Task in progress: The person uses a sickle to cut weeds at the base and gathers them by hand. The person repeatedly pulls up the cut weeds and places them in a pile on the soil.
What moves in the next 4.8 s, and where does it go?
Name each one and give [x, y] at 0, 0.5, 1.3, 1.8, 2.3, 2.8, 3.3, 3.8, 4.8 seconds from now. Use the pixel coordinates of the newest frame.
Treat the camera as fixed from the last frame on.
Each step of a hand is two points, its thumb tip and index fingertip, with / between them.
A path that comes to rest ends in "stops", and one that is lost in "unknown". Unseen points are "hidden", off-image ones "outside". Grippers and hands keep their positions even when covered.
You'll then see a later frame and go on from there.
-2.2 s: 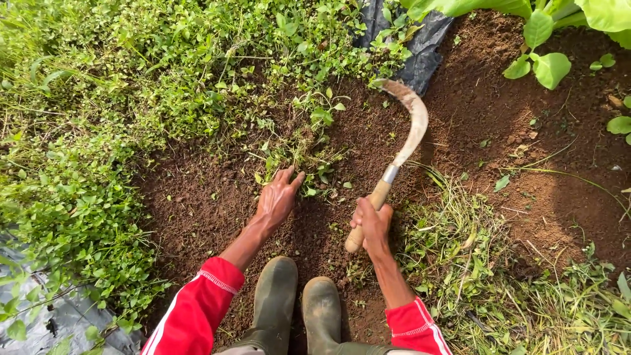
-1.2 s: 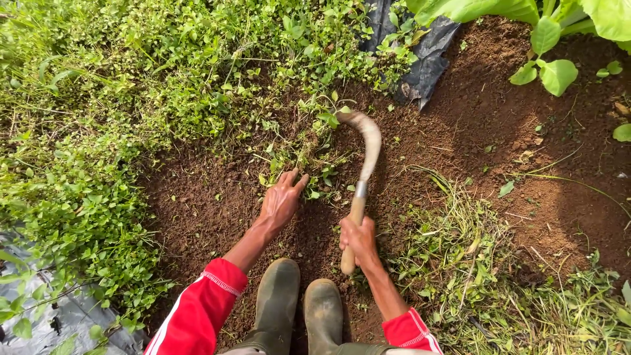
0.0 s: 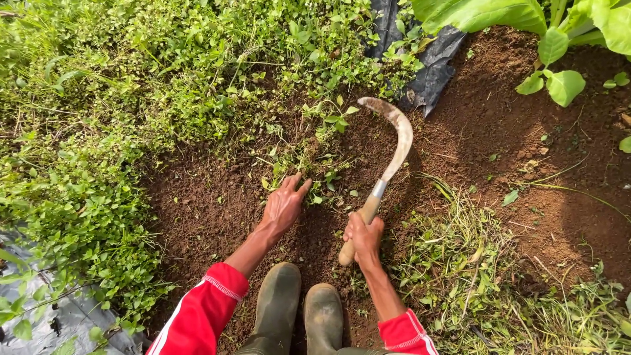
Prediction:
curved sickle with wooden handle: [386, 177] [381, 162] [364, 184] [388, 179] [389, 164] [381, 164] [365, 171] [346, 185] [329, 195]
small bunch of leafy green weeds: [305, 161] [305, 161] [305, 161] [305, 161] [305, 161] [305, 161] [305, 161] [305, 161] [284, 168]
left hand: [289, 195]/[308, 185] [289, 195]/[309, 185] [290, 196]/[308, 186] [290, 197]/[308, 185] [288, 197]/[308, 185] [290, 196]/[308, 184] [289, 195]/[309, 184] [290, 194]/[308, 184] [283, 193]/[294, 192]
right hand: [350, 214]/[350, 217] [347, 202]/[347, 202] [339, 227]/[338, 226] [353, 217]/[355, 218] [353, 205]/[352, 207] [349, 206]/[348, 207] [341, 216]/[340, 216] [335, 232]/[334, 232] [327, 243]/[327, 244]

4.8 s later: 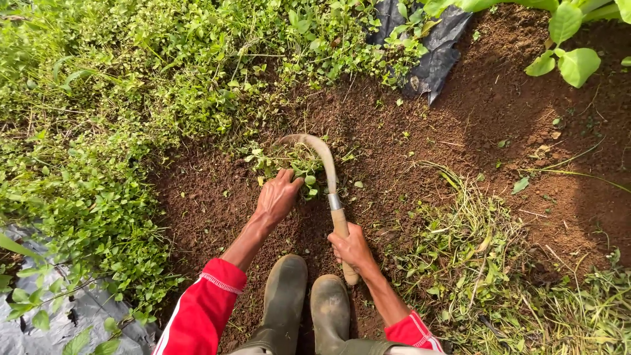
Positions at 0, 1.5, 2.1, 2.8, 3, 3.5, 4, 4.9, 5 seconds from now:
curved sickle with wooden handle: [332, 188] [422, 204] [406, 206] [334, 219] [352, 196] [314, 205] [361, 198] [359, 209] [386, 194]
small bunch of leafy green weeds: [288, 162] [305, 168] [305, 168] [288, 163] [282, 164] [253, 178] [263, 173] stops
left hand: [287, 187]/[298, 186] [323, 208]/[339, 205] [325, 206]/[339, 203] [303, 197]/[316, 192] [287, 191]/[300, 183] [279, 194]/[294, 183] [277, 197]/[296, 182] [285, 200]/[305, 190] [286, 201]/[305, 190]
right hand: [331, 237]/[331, 237] [385, 241]/[385, 242] [378, 247]/[377, 248] [344, 266]/[346, 268] [353, 244]/[352, 243] [326, 249]/[328, 252] [347, 243]/[347, 246] [347, 253]/[345, 255] [363, 239]/[361, 240]

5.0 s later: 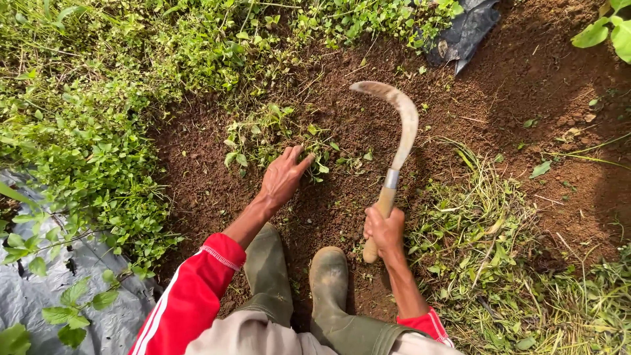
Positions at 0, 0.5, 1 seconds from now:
curved sickle with wooden handle: [396, 166] [413, 151] [392, 151]
right hand: [368, 210]/[366, 211] [375, 193]/[373, 195] [362, 196]/[363, 199]

